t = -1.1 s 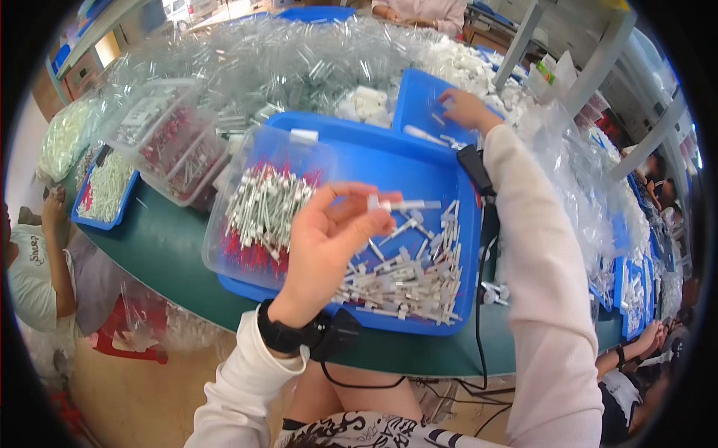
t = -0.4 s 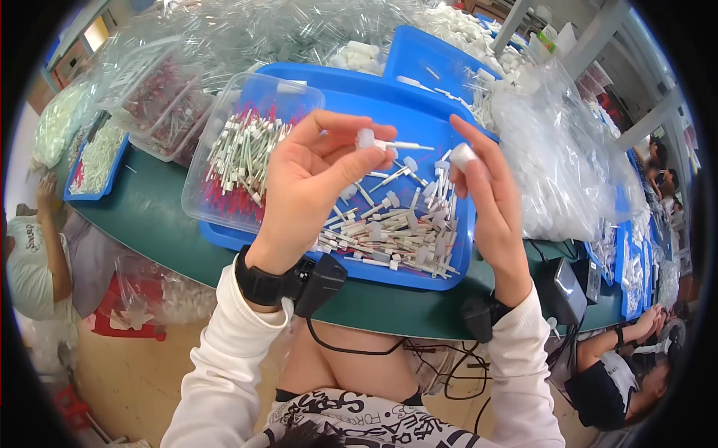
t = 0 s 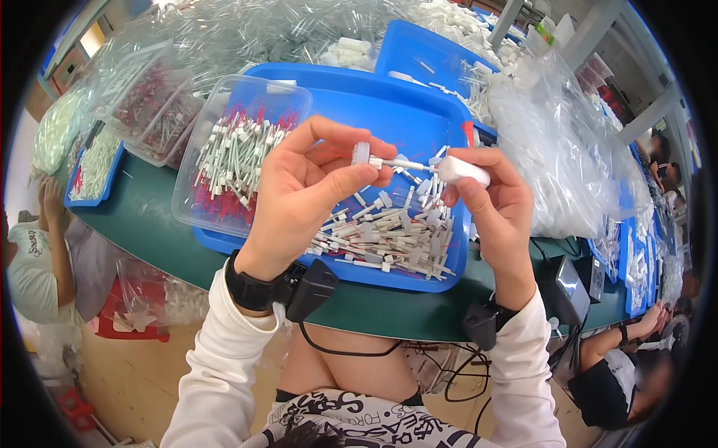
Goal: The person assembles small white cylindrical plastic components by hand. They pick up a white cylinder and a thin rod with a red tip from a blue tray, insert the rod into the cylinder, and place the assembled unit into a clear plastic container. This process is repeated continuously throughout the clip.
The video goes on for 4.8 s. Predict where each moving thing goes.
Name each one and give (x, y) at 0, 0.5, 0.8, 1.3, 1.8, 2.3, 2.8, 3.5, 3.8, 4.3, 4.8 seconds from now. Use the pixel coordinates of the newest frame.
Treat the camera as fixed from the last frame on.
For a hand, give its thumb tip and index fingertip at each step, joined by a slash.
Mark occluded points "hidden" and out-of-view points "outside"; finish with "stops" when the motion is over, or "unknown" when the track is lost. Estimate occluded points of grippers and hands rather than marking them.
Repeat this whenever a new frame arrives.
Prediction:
thin rod with translucent cap and red tip: (381, 160) (393, 173) (398, 174) (395, 170) (366, 162) (376, 174) (384, 176) (402, 191) (404, 196) (406, 204) (410, 206)
white plastic cylinder: (463, 171) (452, 189) (435, 183) (422, 181) (395, 158) (404, 174) (410, 183) (429, 195) (431, 200) (435, 212) (443, 212)
clear plastic tube shell: hidden hidden hidden hidden (436, 160) (448, 177) (430, 185) (439, 197) (437, 202) (439, 212) (446, 213)
left hand: (365, 170)/(365, 133) (382, 187)/(382, 153) (386, 190)/(386, 158) (387, 185)/(389, 151) (384, 179)/(378, 145) (389, 184)/(392, 158) (389, 192)/(394, 167) (385, 197)/(395, 180) (381, 204)/(398, 185) (390, 220)/(398, 187) (392, 214)/(413, 197)
right hand: (459, 186)/(451, 159) (447, 197)/(447, 174) (435, 198)/(444, 169) (420, 216)/(431, 178) (445, 183)/(450, 160) (444, 199)/(446, 164) (432, 204)/(437, 171) (425, 212)/(428, 181) (424, 213)/(430, 182) (415, 226)/(427, 185) (420, 224)/(433, 186)

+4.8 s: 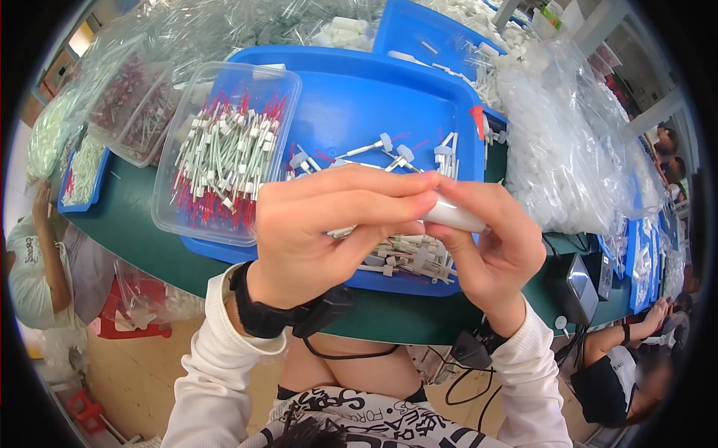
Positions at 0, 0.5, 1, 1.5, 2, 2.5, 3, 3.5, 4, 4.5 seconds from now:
thin rod with translucent cap and red tip: (417, 208) (421, 210) (426, 213) (415, 192) (442, 168) (485, 198) (467, 202) (453, 207) (447, 224) (452, 223)
white plastic cylinder: (455, 215) (455, 215) (456, 219) (446, 203) (451, 179) (475, 217) (458, 221) (446, 225) (444, 245) (446, 241)
clear plastic tube shell: (459, 216) (458, 215) (459, 220) (449, 204) (452, 184) (470, 224) (455, 230) (444, 233) (443, 249) (444, 247)
left hand: (396, 216)/(421, 199) (397, 227)/(412, 192) (394, 214)/(423, 192) (394, 207)/(405, 173) (404, 195)/(404, 127) (408, 189)/(410, 143) (414, 205)/(422, 168) (425, 233)/(442, 199) (436, 265)/(459, 231) (440, 260)/(458, 233)
right hand: (428, 226)/(444, 185) (432, 229)/(450, 187) (433, 225)/(451, 186) (428, 219)/(438, 176) (453, 194)/(435, 171) (503, 163)/(470, 225) (489, 168)/(456, 236) (517, 158)/(431, 246) (462, 190)/(422, 272) (472, 174)/(431, 284)

